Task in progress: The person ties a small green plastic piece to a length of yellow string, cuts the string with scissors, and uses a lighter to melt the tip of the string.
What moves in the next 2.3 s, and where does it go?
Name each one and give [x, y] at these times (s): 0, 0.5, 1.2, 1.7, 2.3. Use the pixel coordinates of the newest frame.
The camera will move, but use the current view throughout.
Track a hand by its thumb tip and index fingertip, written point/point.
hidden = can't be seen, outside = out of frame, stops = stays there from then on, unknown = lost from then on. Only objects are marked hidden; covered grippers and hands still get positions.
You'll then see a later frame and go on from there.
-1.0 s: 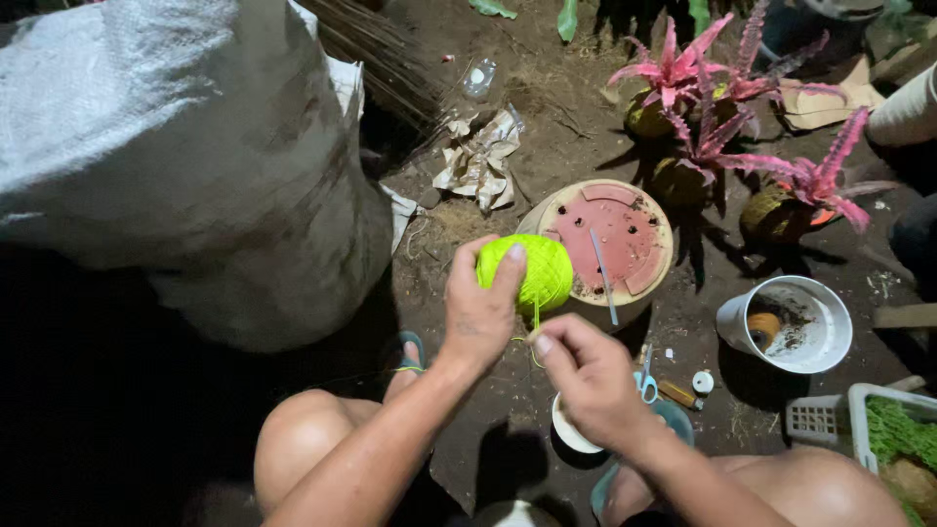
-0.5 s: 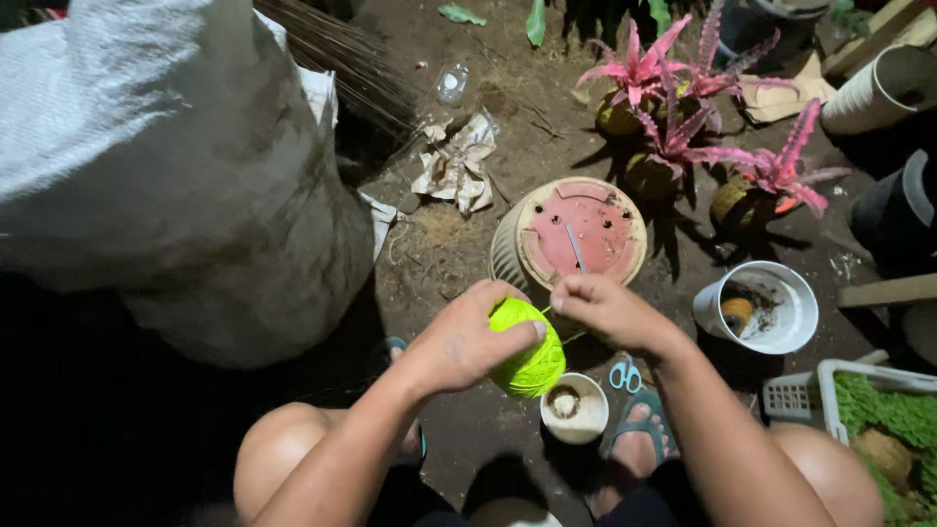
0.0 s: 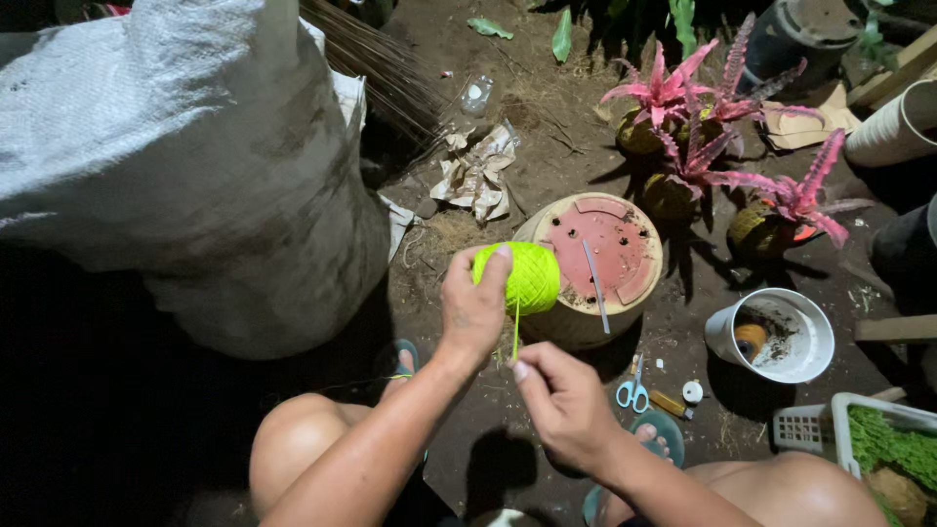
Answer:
ball of neon yellow string: [518, 277] [542, 360] [535, 303] [522, 288] [534, 352]
left hand: [502, 249]/[492, 249] [550, 341]/[541, 322] [509, 261]/[532, 273] [533, 277]/[503, 246] [545, 334]/[535, 314]
right hand: [521, 370]/[516, 369] [568, 313]/[567, 321] [527, 367]/[512, 347] [571, 300]/[563, 306] [578, 298]/[580, 309]

